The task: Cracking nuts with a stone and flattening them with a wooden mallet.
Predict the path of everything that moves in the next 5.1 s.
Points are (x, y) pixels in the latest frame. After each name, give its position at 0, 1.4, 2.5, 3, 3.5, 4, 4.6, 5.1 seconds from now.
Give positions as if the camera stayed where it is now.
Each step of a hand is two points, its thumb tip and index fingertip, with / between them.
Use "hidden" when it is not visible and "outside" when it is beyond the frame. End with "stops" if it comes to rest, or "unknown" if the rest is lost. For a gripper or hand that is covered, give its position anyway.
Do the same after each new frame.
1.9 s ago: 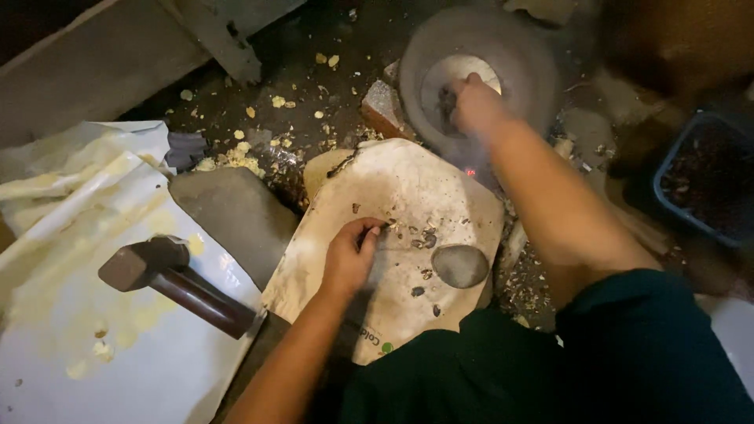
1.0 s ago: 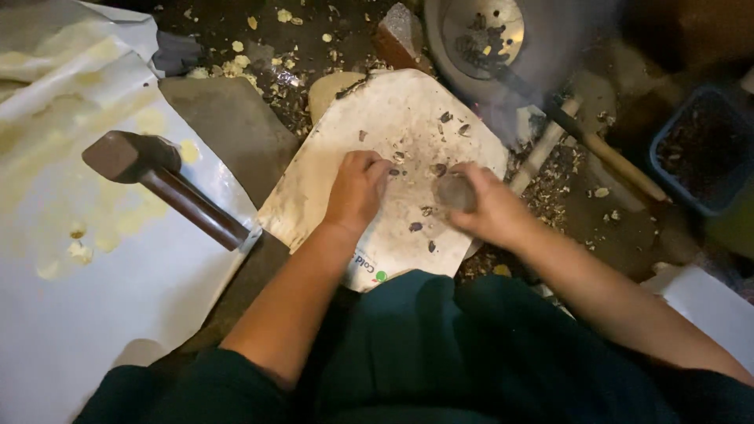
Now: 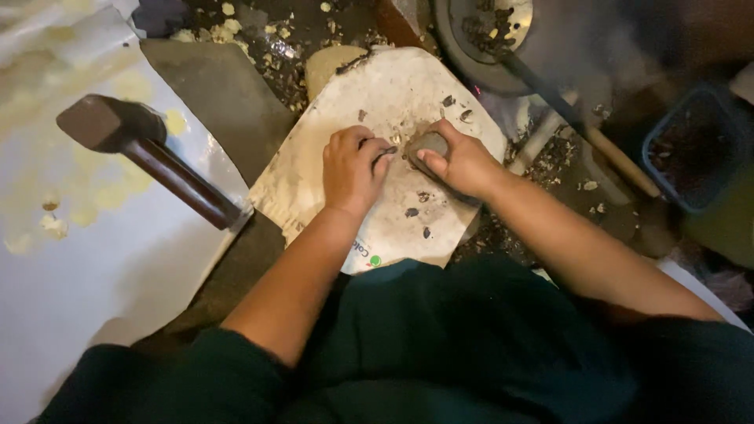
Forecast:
round grey stone: (425, 151) (413, 145) (399, 144) (390, 130) (387, 85) stops
dark wooden mallet: (144, 153) (144, 153) (144, 153) (144, 153) (144, 153) (144, 153) (144, 153) (128, 149)
left hand: (391, 159)/(388, 150) (370, 155)/(371, 146) (362, 159)/(356, 149) (373, 161)/(364, 148) (393, 175)/(391, 156) (383, 148)/(391, 144) (353, 108)/(359, 124) (6, 252)/(18, 242)
right hand: (423, 157)/(425, 135) (411, 157)/(419, 131) (402, 164)/(404, 134) (394, 145)/(396, 116) (421, 150)/(424, 141) (404, 165)/(405, 153) (418, 155)/(411, 134) (160, 170)/(175, 123)

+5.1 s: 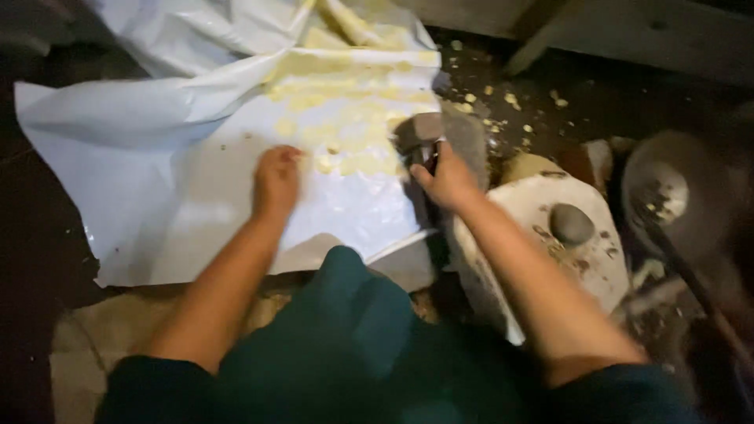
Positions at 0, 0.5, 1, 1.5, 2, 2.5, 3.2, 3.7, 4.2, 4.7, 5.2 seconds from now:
dark wooden mallet: (426, 151) (378, 161) (354, 168) (340, 166) (327, 181) (321, 179) (307, 163) (271, 128) (280, 154) (277, 156) (373, 239)
left hand: (291, 158)/(299, 156) (298, 176)/(298, 169) (315, 186)/(308, 182) (281, 187)/(273, 178) (295, 199)/(288, 193) (280, 203)/(264, 183) (260, 228)/(251, 218) (285, 186)/(273, 184) (242, 196)/(242, 186) (240, 200)/(242, 187) (236, 189)/(246, 179)
right hand: (414, 170)/(438, 147) (378, 184)/(405, 163) (356, 196)/(364, 186) (341, 189)/(363, 178) (337, 202)/(354, 187) (333, 199)/(349, 182) (321, 189)/(340, 172) (277, 162)/(293, 139) (294, 179)/(315, 162) (291, 179)/(308, 163) (382, 259)/(399, 240)

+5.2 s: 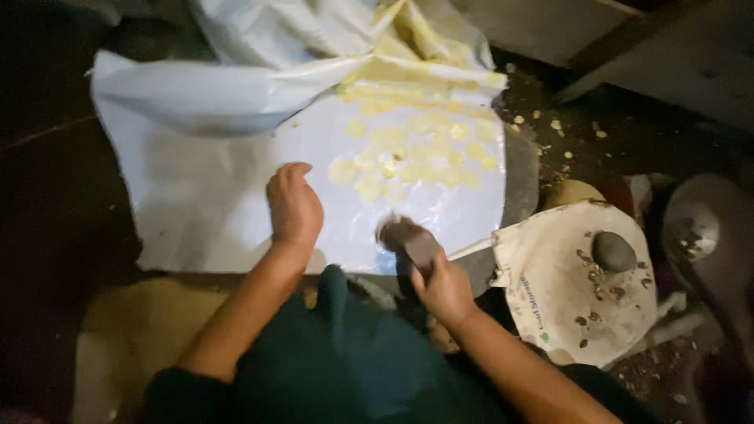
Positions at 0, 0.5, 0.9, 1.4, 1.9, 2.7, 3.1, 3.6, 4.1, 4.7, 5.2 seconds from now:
round grey stone: (614, 252) (614, 252) (614, 252) (614, 252) (614, 252) (651, 291) (622, 364) (615, 355) stops
dark wooden mallet: (416, 251) (422, 246) (438, 219) (522, 236) stops
long-handled slotted metal ladle: (705, 277) (705, 277) (705, 277) (744, 382) outside outside outside outside outside outside outside
white plastic sheet: (312, 141) (341, 117) (362, 118) (457, 118) stops
batch of dark roasted nuts: (689, 241) (689, 241) (689, 241) (689, 241) outside outside outside outside (702, 317) (625, 305) (617, 297)
left hand: (301, 177)/(313, 169) (354, 49)/(370, 66) (373, 42)/(381, 69) (593, 254)/(621, 236) (601, 353)/(601, 315) (613, 294)/(651, 278) (591, 371)/(628, 360) (616, 292)/(637, 268) (615, 317)/(640, 260) (631, 314)/(641, 296) (617, 313)/(630, 279)
right hand: (418, 272)/(436, 256) (421, 271)/(429, 246) (429, 241)/(446, 234) outside outside/(750, 392) outside outside outside outside outside outside

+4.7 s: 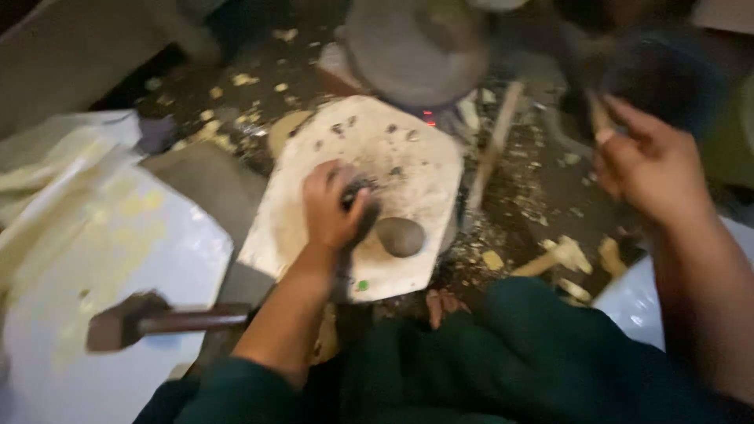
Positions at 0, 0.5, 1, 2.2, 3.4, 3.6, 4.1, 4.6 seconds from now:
long-handled slotted metal ladle: (571, 65) (718, 136) (678, 148) (638, 107) (478, 60) (464, 78) (681, 99) (665, 151)
left hand: (366, 193)/(352, 171) (367, 199)/(338, 164) stops
right hand: (607, 137)/(610, 103) (688, 216)/(710, 182) (667, 194)/(659, 184) (650, 160)/(648, 152) (507, 151)/(503, 113) (499, 152)/(495, 123) (656, 177)/(682, 153) (665, 196)/(664, 180)

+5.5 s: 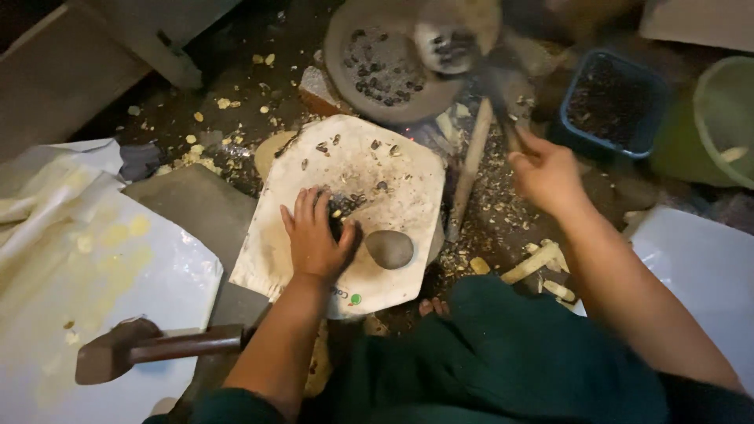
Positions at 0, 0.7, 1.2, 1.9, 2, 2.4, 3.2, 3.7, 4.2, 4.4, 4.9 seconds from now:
round grey stone: (389, 249) (389, 249) (389, 249) (389, 249) (389, 249) (410, 204) (376, 185) (357, 187) (353, 182) (356, 187) (335, 189)
long-handled slotted metal ladle: (495, 94) (447, 101) (438, 103) (397, 118) stops
batch of dark roasted nuts: (343, 206) (343, 206) (326, 216) (301, 218) (256, 237) stops
left hand: (354, 224)/(331, 193) (354, 227)/(330, 197) (318, 225)/(307, 197) (370, 221)/(363, 207) (368, 217)/(364, 211) (371, 201)/(365, 197) (354, 203)/(346, 193) (336, 210)/(334, 199) (341, 202)/(334, 193) (313, 202)/(306, 186) (318, 208)/(313, 197)
right hand: (510, 158)/(518, 136) (478, 156)/(484, 148) (475, 168)/(475, 148) (408, 189)/(403, 174) (380, 230)/(395, 225) (407, 221)/(412, 185) (381, 195)/(384, 171) (367, 201)/(363, 173) (361, 190)/(364, 168) (367, 198)/(367, 176) (346, 202)/(339, 175)

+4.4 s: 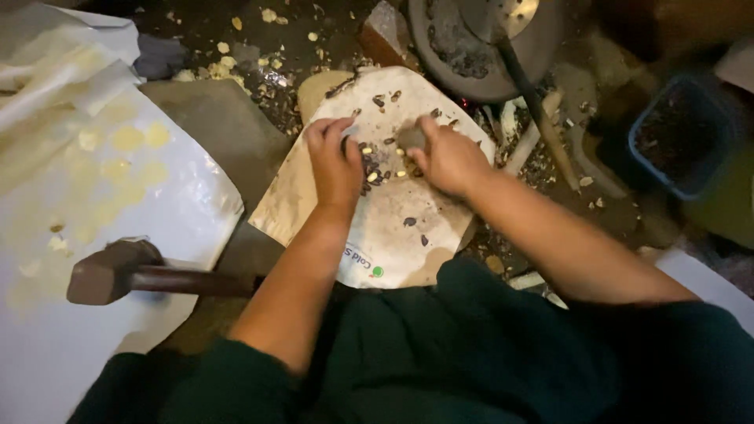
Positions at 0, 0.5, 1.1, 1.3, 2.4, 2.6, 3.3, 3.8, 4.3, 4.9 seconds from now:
round grey stone: (411, 139) (394, 135) (405, 135) (436, 142) (427, 188) (448, 175) (431, 168) (442, 170) (428, 169) (457, 169)
left hand: (356, 142)/(355, 122) (356, 151)/(354, 137) (378, 157)/(377, 155) (413, 179)/(406, 177) (384, 177)/(393, 168) (408, 174)/(417, 156) (386, 180)/(382, 174) (405, 179)/(393, 167) (369, 185)/(362, 173) (419, 174)/(427, 147)
right hand: (414, 154)/(419, 131) (395, 152)/(395, 120) (404, 148)/(416, 127) (434, 154)/(451, 131) (430, 203)/(433, 179) (446, 188)/(456, 162) (429, 180)/(438, 158) (443, 184)/(449, 158) (427, 181)/(435, 155) (455, 183)/(467, 158)

